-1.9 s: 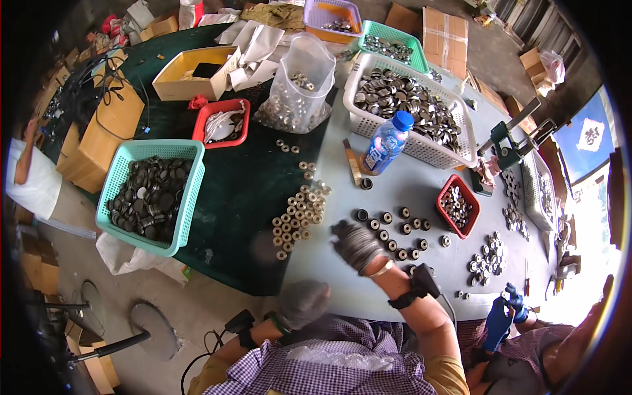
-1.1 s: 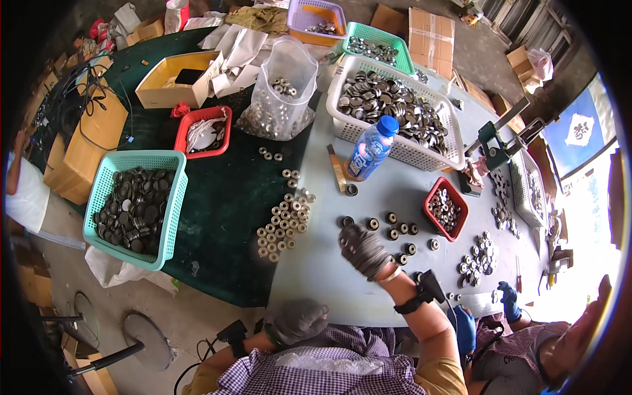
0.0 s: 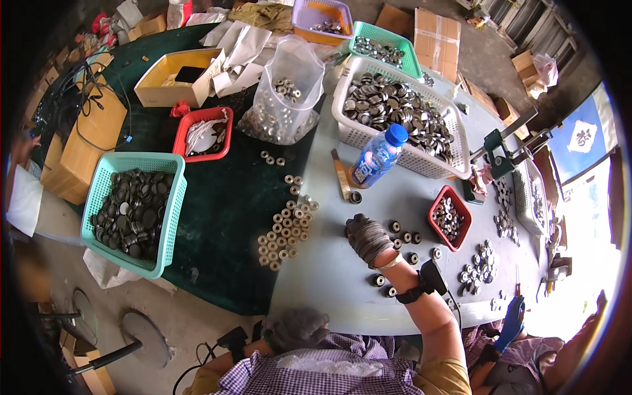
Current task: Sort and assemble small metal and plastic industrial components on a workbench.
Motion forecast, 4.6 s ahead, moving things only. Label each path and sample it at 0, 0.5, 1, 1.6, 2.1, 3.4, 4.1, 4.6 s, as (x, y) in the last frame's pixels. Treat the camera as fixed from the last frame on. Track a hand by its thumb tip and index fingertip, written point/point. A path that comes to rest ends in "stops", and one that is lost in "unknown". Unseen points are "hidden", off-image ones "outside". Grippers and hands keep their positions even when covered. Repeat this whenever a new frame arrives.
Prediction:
black round metal cap: (354, 197) (351, 204) (351, 231) (350, 264) stops
left hand: (325, 326)/(324, 322) (326, 324)/(326, 319) (326, 326)/(329, 321) (324, 324)/(326, 319) (326, 324)/(327, 320) (304, 302)/(303, 299) (286, 287)/(284, 287) (284, 284)/(283, 279)
right hand: (354, 235)/(352, 230) (351, 215)/(352, 211) (315, 243)/(316, 237) (350, 277)/(350, 275) (352, 269)/(348, 268) (336, 244)/(337, 234) (300, 201)/(302, 195) (353, 265)/(356, 259)

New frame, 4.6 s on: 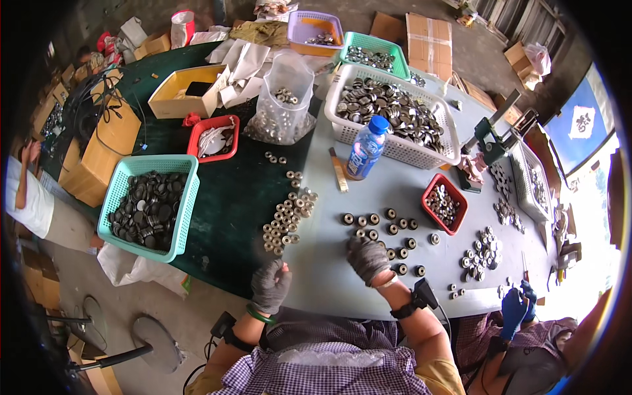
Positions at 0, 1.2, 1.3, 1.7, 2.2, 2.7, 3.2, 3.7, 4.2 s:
left hand: (287, 269)/(286, 265) (288, 272)/(285, 266) (288, 272)/(285, 266) (288, 273)/(285, 267) (288, 274)/(286, 268) (286, 273)/(285, 268) (271, 249)/(286, 248) (353, 269)/(370, 259) (366, 279)/(371, 270)
right hand: (352, 252)/(355, 247) (343, 279)/(340, 269) (351, 264)/(347, 258) (357, 254)/(359, 249) (356, 257)/(358, 251) (357, 254)/(357, 253) (361, 253)/(364, 237) (358, 293)/(362, 277) (380, 276)/(377, 270)

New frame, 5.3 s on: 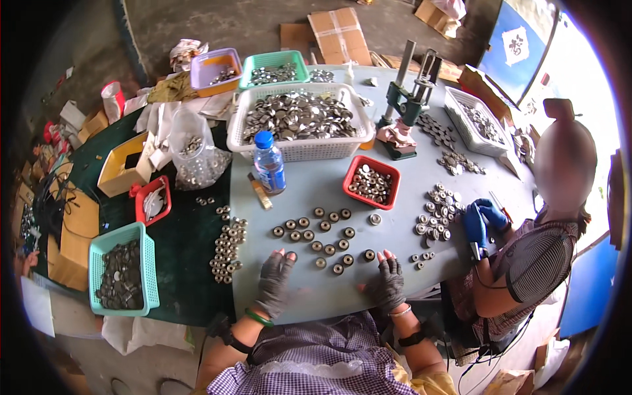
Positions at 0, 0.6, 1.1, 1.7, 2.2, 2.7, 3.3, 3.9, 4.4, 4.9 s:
plastic drink bottle with blue cap: (269, 164) (269, 164) (269, 164) (244, 163) (169, 198) stops
bunch of black caps with beige inserts: (324, 239) (321, 234) (310, 222) (302, 215) (302, 216) (303, 217) (292, 215) (292, 213) (286, 211) (284, 199)
left hand: (303, 289)/(289, 256) (312, 268)/(292, 230) (284, 200)/(251, 181) (264, 173)/(244, 159) (189, 202)/(161, 198) (192, 208)/(165, 206) (226, 198)/(211, 193) (231, 234)/(224, 224) (262, 241)/(254, 221) (292, 240)/(281, 214)
right hand: (361, 286)/(378, 254) (331, 272)/(345, 231) (316, 249)/(325, 208) (316, 229)/(328, 199) (320, 224)/(330, 198) (319, 222)/(332, 196) (299, 196)/(309, 178) (304, 190)/(310, 177) (299, 196)/(308, 181) (295, 247)/(299, 211)

